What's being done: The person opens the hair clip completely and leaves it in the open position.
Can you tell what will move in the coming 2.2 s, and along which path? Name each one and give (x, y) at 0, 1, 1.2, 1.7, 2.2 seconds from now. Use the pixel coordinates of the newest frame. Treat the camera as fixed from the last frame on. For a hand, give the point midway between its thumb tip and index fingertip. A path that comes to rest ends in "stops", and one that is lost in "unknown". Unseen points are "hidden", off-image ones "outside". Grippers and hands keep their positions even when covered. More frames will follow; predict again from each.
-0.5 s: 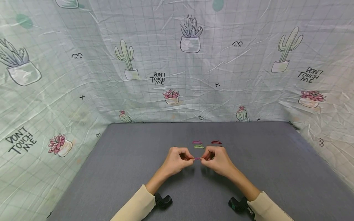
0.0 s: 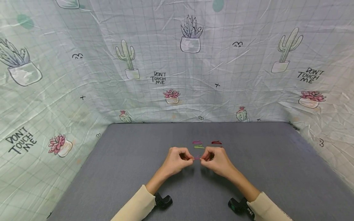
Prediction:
pink hair clip: (197, 159) (199, 157) (200, 155) (202, 149) (201, 153)
left hand: (192, 161) (194, 158) (194, 156) (197, 150) (197, 153)
right hand: (201, 161) (202, 158) (203, 156) (206, 151) (205, 153)

